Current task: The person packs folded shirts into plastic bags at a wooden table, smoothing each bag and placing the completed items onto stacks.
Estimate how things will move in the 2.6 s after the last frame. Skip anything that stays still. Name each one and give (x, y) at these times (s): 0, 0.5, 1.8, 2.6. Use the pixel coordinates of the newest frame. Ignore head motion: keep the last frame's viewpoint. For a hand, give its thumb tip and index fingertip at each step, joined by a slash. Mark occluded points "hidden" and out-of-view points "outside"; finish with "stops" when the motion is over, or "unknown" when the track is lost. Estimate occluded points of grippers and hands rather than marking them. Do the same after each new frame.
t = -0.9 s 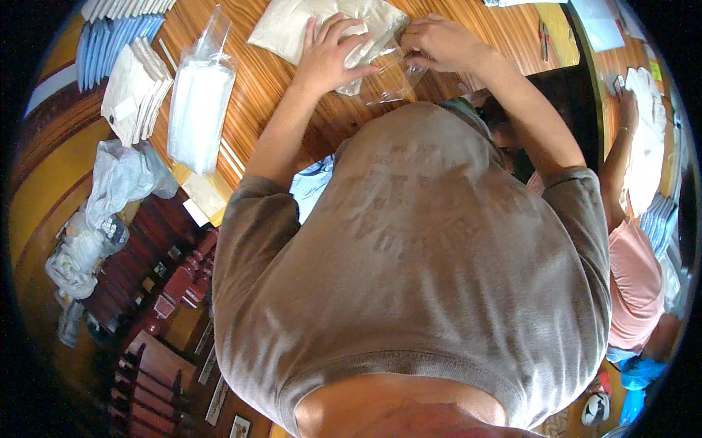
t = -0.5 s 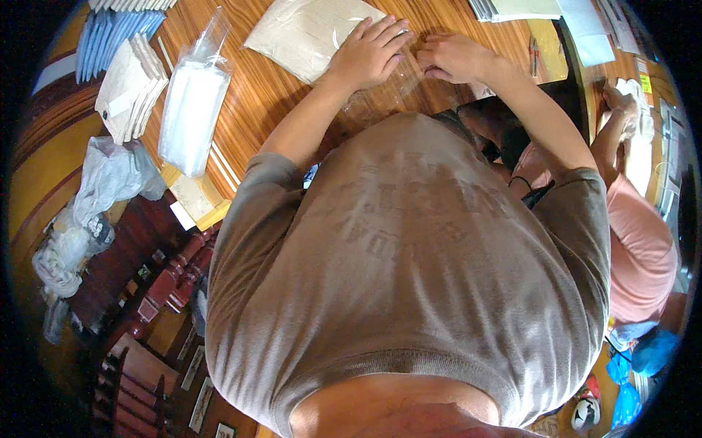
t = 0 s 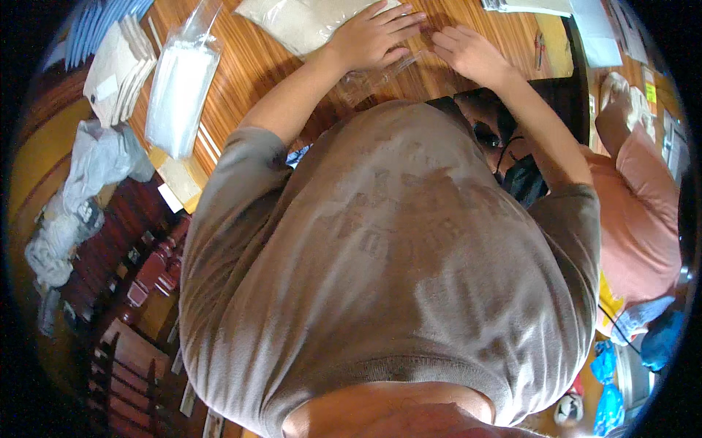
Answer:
cream folded shirt in clear plastic bag: (324, 22) (327, 26) (330, 36) (346, 47)
right hand: (447, 59)/(439, 51) (416, 62)/(414, 52) (409, 91)/(395, 79) (382, 93)/(380, 77)

